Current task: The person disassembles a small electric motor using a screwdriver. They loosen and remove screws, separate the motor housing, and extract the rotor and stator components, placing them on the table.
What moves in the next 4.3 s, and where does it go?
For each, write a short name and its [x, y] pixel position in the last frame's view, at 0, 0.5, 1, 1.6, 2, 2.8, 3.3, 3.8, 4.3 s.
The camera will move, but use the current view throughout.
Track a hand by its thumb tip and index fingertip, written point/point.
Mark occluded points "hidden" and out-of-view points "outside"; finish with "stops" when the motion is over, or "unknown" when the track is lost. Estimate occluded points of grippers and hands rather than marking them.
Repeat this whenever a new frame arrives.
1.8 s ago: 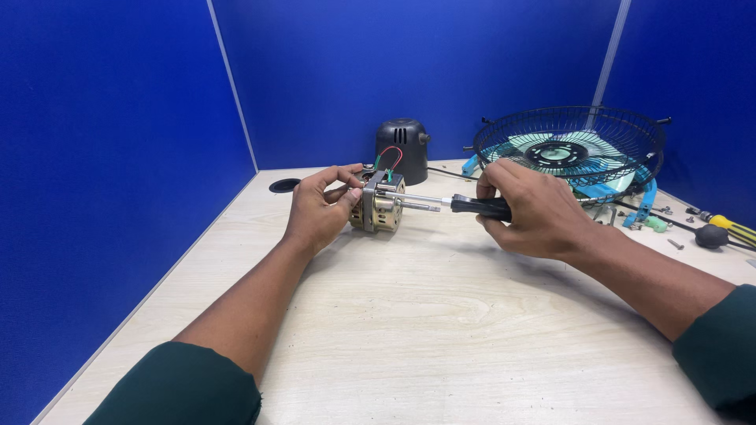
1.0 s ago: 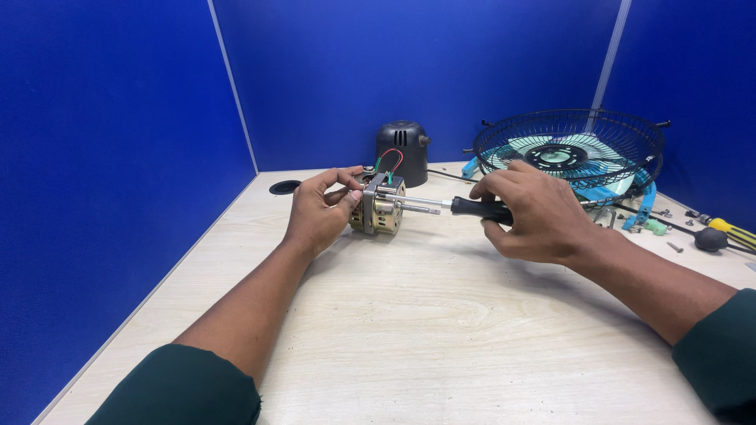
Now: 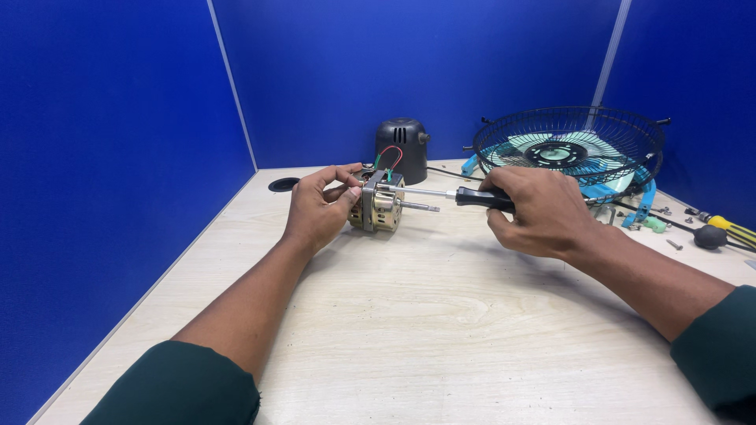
black-handled screwdriver: [465, 196] [461, 199] [461, 199] [458, 202] [459, 203] [459, 207] [458, 211] [459, 209] [464, 208]
right hand: [497, 212]/[493, 199] [494, 214]/[491, 202] [495, 214]/[490, 204] [486, 216]/[485, 201] [487, 221]/[484, 204] [484, 224]/[486, 205] [474, 230]/[481, 209] [480, 226]/[482, 201] [486, 223]/[489, 203]

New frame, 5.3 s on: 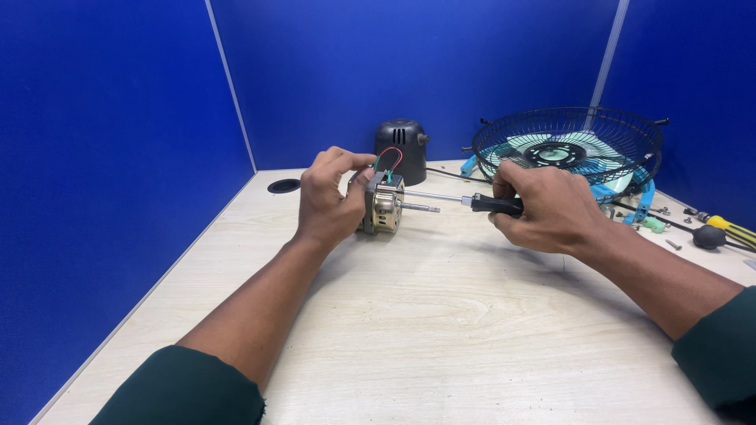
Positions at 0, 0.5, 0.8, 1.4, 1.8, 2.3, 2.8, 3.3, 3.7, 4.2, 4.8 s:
small metal electric motor: [377, 204] [377, 204] [378, 204] [367, 192] stops
black-handled screwdriver: [480, 203] [480, 201] [482, 202] [488, 191] [488, 192] [486, 196] [471, 227] stops
thin silver motor screw: hidden hidden hidden [413, 183] hidden hidden hidden hidden hidden [475, 209] hidden
left hand: [368, 170]/[373, 166] [404, 192]/[392, 191] [405, 194]/[393, 191] [409, 191]/[400, 190] [417, 189]/[412, 189] [424, 194]/[419, 194] [433, 211]/[441, 206] [441, 223]/[448, 220] [440, 220]/[451, 215] [444, 223]/[445, 217] [449, 233]/[438, 227]
right hand: [500, 218]/[505, 201] [500, 218]/[504, 198] [504, 219]/[508, 200] [504, 212]/[509, 192] [504, 213]/[510, 195] [496, 214]/[508, 205] [478, 238]/[489, 232] [465, 215]/[458, 201] [452, 227]/[445, 218] [488, 215]/[487, 213] [577, 226]/[578, 222]

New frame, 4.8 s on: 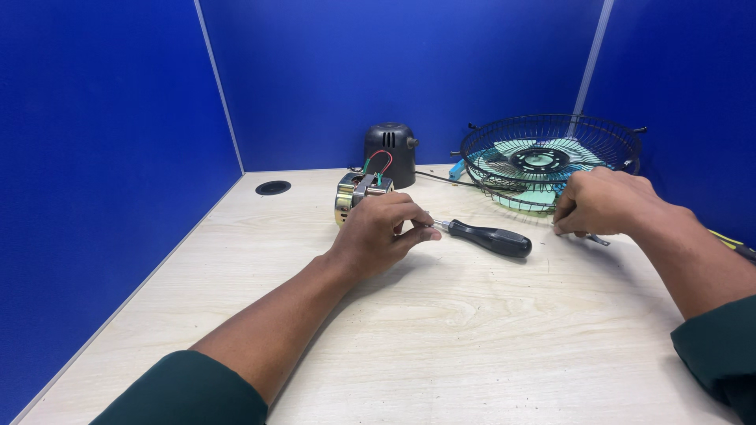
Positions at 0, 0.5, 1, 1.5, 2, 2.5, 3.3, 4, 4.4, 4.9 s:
small metal electric motor: [357, 194] [357, 194] [357, 194] [357, 194] [377, 198] [371, 206] [348, 223] stops
black-handled screwdriver: [458, 229] [458, 229] [458, 229] [458, 229] [458, 229] [458, 229] [452, 207] [438, 222] [430, 226] [427, 230]
left hand: [439, 236]/[428, 230] [439, 234]/[429, 227] [435, 233]/[426, 227] [440, 234]/[422, 225] [399, 201]/[380, 174] [380, 204]/[360, 179] [362, 208]/[342, 195] [375, 203]/[350, 200] stops
right hand: [562, 229]/[563, 225] [508, 202]/[519, 198] [441, 232]/[442, 238] [465, 221]/[468, 223] [562, 222]/[561, 215] [504, 212]/[517, 212] [477, 223]/[476, 229] [466, 236]/[463, 243] [457, 240]/[457, 252] [446, 249]/[445, 252]

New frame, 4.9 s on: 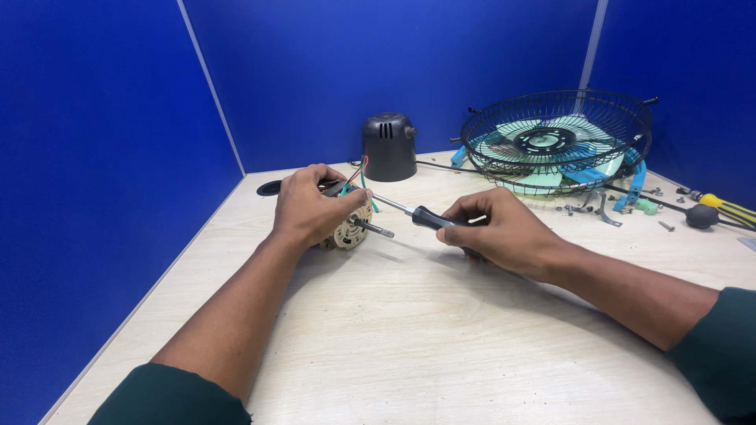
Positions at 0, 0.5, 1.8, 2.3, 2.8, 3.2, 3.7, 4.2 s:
right hand: [443, 236]/[443, 238] [448, 221]/[442, 225] [455, 235]/[446, 209] [450, 229]/[450, 205] [451, 234]/[443, 216] [451, 231]/[447, 214] [441, 229]/[440, 196] [454, 234]/[449, 216]

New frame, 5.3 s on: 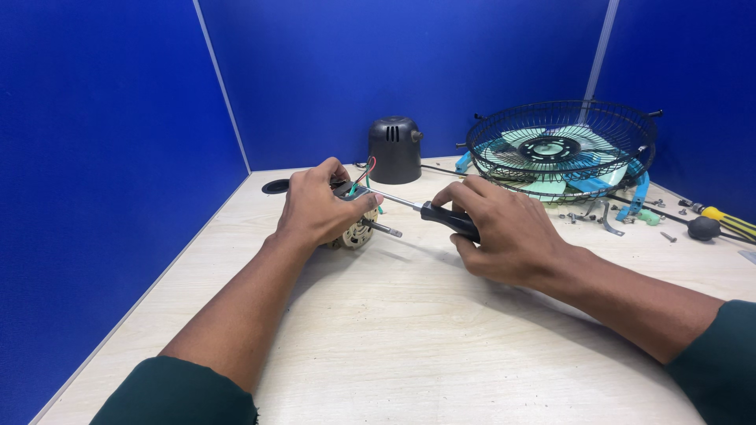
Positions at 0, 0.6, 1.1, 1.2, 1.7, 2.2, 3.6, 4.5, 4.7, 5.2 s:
right hand: [460, 239]/[441, 205] [463, 239]/[463, 229] [461, 232]/[459, 217] [464, 234]/[453, 207] [454, 232]/[448, 206] [450, 238]/[455, 211] [461, 228]/[455, 206] [468, 234]/[467, 216] [458, 231]/[465, 216] [441, 236]/[452, 226]

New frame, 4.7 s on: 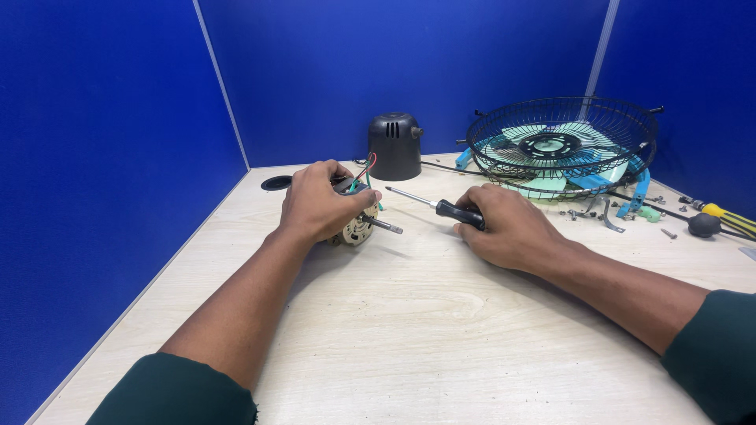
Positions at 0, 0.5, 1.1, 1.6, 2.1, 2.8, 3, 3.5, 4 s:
small metal electric motor: [351, 215] [348, 216] [349, 217] [347, 215] [343, 214] [327, 206] [327, 206] [327, 206] [348, 213]
thin silver motor screw: hidden hidden hidden [371, 188] [407, 192] [438, 187] [439, 186] [509, 182] hidden
left hand: [377, 199]/[347, 188] [374, 198]/[345, 189] [373, 205]/[345, 187] [345, 170]/[344, 187] [340, 162]/[341, 169] [437, 190]/[431, 192] [438, 191]/[433, 193] [388, 167]/[382, 173] [352, 168]/[338, 179]
right hand: [459, 231]/[465, 217] [441, 236]/[453, 226] [365, 185]/[371, 197] [375, 183]/[378, 196] [416, 196]/[418, 201] [445, 182]/[441, 197] [446, 182]/[440, 199] [519, 189]/[530, 192] [553, 213]/[553, 206]

